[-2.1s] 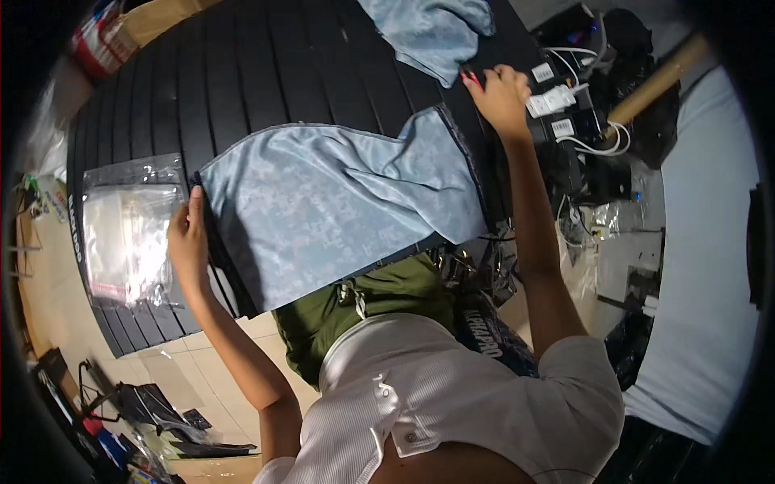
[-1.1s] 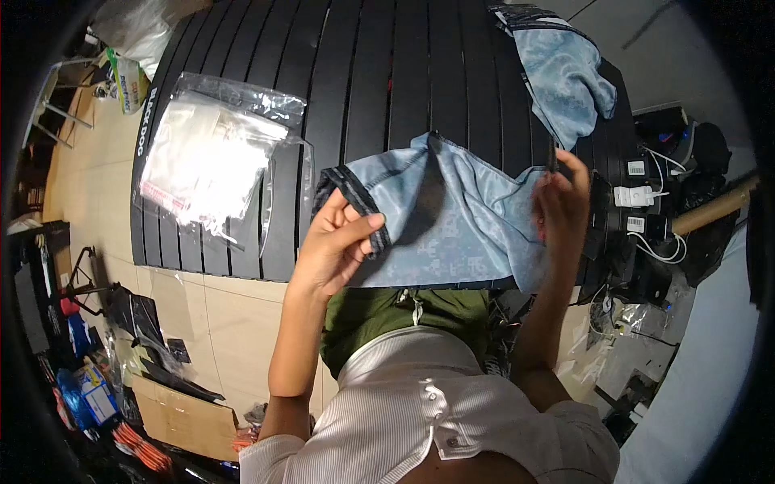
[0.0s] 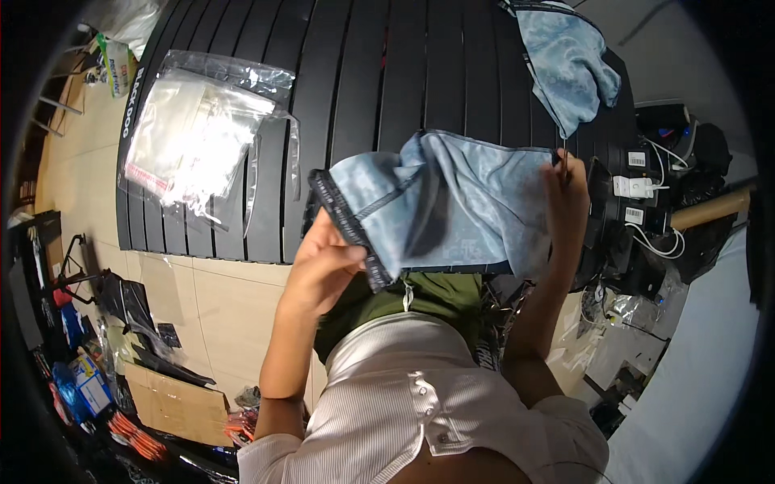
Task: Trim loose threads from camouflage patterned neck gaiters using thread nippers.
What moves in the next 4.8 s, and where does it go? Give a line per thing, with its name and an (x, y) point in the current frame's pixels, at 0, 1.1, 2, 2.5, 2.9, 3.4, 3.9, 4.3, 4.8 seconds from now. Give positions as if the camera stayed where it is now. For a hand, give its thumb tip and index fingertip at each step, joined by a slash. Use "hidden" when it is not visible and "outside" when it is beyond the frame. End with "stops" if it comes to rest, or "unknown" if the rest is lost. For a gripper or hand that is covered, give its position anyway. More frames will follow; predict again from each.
blue camouflage neck gaiter: (442, 206) (408, 152) (397, 155) (398, 157) (399, 157) (397, 157) (400, 153) stops
red-handled thread nippers: (563, 172) hidden (425, 197) (487, 173) (408, 250) (406, 219) (407, 208) (409, 208) (389, 202)
left hand: (355, 246)/(357, 188) (287, 208)/(293, 206) (292, 220)/(267, 200) (295, 221)/(264, 194) (343, 213)/(338, 198) (334, 199)/(327, 196) (327, 196)/(323, 193) (227, 237)/(221, 215) (326, 207)/(321, 199)
right hand: (545, 166)/(553, 166) (500, 186)/(502, 179) (410, 192)/(416, 185) (459, 163)/(462, 164) (385, 255)/(375, 240) (395, 213)/(387, 191) (395, 206)/(387, 188) (393, 204)/(389, 190) (373, 207)/(375, 190)

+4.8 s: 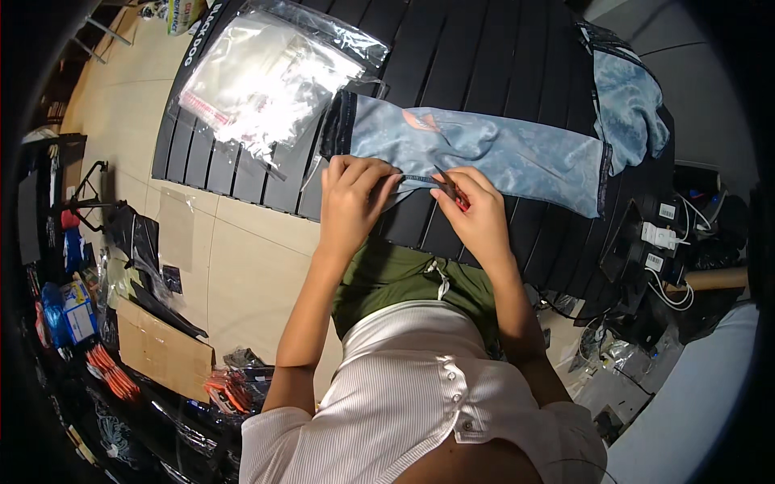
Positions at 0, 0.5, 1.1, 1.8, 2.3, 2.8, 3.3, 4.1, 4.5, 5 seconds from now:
blue camouflage neck gaiter: (470, 148) (466, 149) (471, 146) (490, 153) (490, 153) (460, 141) (451, 152) (451, 152) (464, 150) (463, 156)
red-handled thread nippers: (454, 191) (456, 191) (461, 188) (544, 200) (642, 222) (598, 203) (600, 269) (590, 230) (585, 232) (588, 236)
left hand: (394, 180)/(391, 172) (366, 167)/(366, 163) (381, 175)/(378, 168) (323, 174)/(319, 164) (456, 133)/(466, 124) (600, 200)/(599, 191) (586, 227)/(580, 220) (560, 220)/(551, 225) (540, 226)/(539, 225) (531, 233)/(531, 234)
right hand: (439, 192)/(444, 177) (443, 190)/(446, 177) (448, 184)/(447, 175) (533, 188)/(511, 191) (638, 230)/(627, 228) (587, 203)/(591, 216) (608, 239)/(597, 228) (570, 221)/(572, 207) (561, 233)/(564, 217) (554, 233)/(559, 221)

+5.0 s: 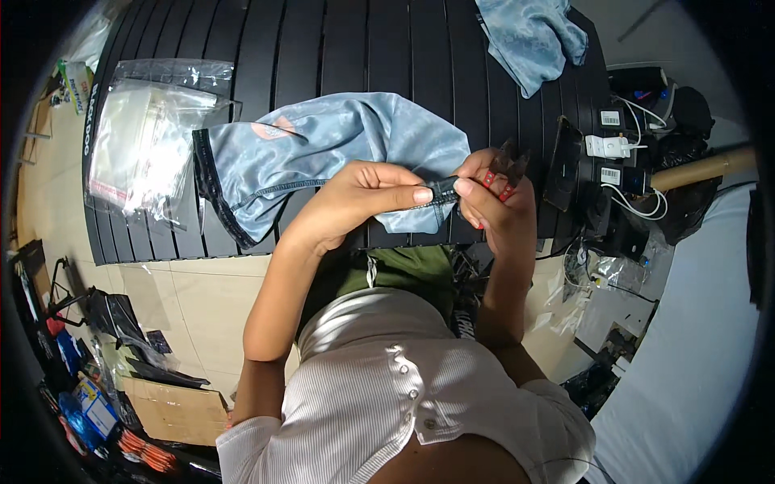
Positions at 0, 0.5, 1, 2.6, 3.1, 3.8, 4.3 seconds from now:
blue camouflage neck gaiter: (345, 136) (337, 138) (501, 79) (444, 116) (495, 96) (498, 15) (508, 36)
red-handled thread nippers: (501, 177) (555, 147) (596, 125) (494, 208) (636, 150) (609, 28) (609, 31)
left hand: (424, 198)/(428, 197) (462, 141)/(430, 136) unknown
right hand: (457, 187)/(458, 171) (445, 199)/(454, 149) (560, 108)/(562, 99) (457, 211)/(491, 221) (634, 148)/(604, 154) (566, 4)/(596, 38) outside/(593, 45)

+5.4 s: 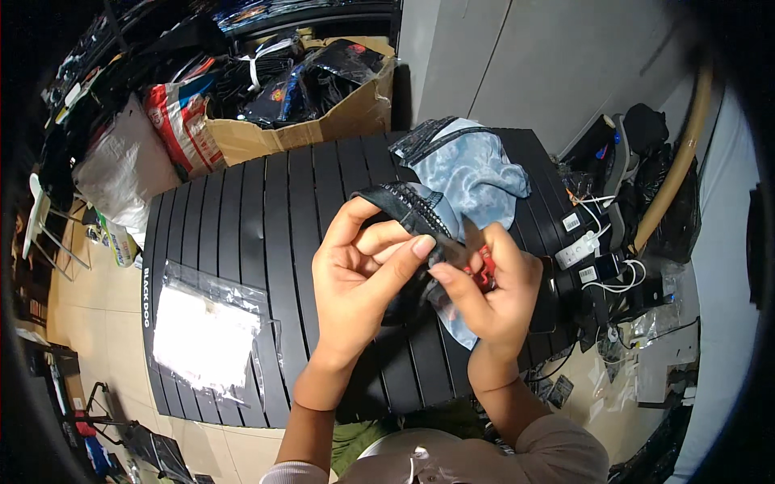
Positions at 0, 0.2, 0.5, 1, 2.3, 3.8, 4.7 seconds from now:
blue camouflage neck gaiter: (436, 242) (431, 238) (430, 241) (424, 233) (434, 231) (368, 364) (387, 330)
red-handled thread nippers: (477, 259) (468, 259) (469, 255) (459, 249) (468, 244) (492, 273) (502, 256)
left hand: (420, 250)/(396, 199) (413, 246)/(388, 197) (412, 242)/(390, 195) (415, 241)/(398, 190) (424, 239)/(401, 180) (238, 342)/(237, 328) (263, 306)/(258, 302)
right hand: (430, 264)/(478, 269) (425, 264)/(464, 266) (429, 257)/(459, 262) (419, 256)/(453, 263) (432, 253)/(461, 262) (491, 300)/(493, 278) (491, 259)/(502, 252)

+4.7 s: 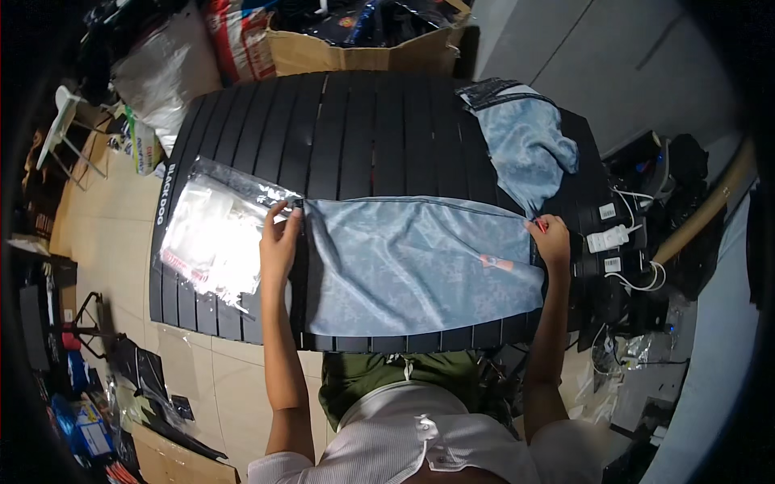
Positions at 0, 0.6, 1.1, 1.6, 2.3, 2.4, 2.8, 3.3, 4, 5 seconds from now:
blue camouflage neck gaiter: (418, 264) (423, 267) (427, 277) (428, 285) (440, 283) (432, 282) stops
red-handled thread nippers: (539, 223) (552, 222) (511, 241) (459, 263) (512, 279) (511, 271) (478, 266) (484, 261) (520, 256) (496, 259)
left hand: (296, 213)/(290, 209) (303, 237)/(302, 203) (350, 265)/(355, 251) (422, 262)/(429, 252) (447, 249)/(450, 242) (461, 256)/(465, 249) (460, 258)/(464, 236) (460, 257)/(463, 239) stops
right hand: (529, 222)/(539, 219) (539, 224)/(543, 218) (519, 250)/(517, 247) (456, 264)/(460, 254) (490, 274)/(494, 270) (492, 263)/(496, 259) (481, 265)/(485, 254) (483, 261)/(488, 252) (503, 249)/(506, 246) (490, 257)/(494, 248)

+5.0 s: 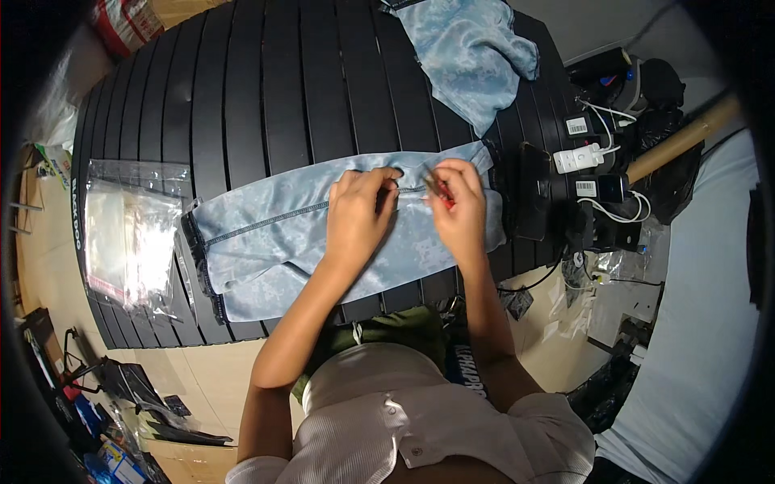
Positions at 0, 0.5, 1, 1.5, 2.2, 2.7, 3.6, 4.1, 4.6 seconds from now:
red-handled thread nippers: (441, 190) (511, 166) (482, 182) (483, 184) stops
left hand: (393, 193)/(395, 177) (409, 198)/(406, 187) (397, 195)/(394, 190) (406, 202)/(405, 192) (393, 197)/(392, 188) (403, 203)/(400, 191) (407, 197)/(402, 188) (391, 188)/(385, 185) (383, 185)/(378, 183)
right hand: (433, 188)/(437, 176) (490, 171)/(487, 173) (463, 177)/(466, 175) (462, 177)/(466, 176) stops

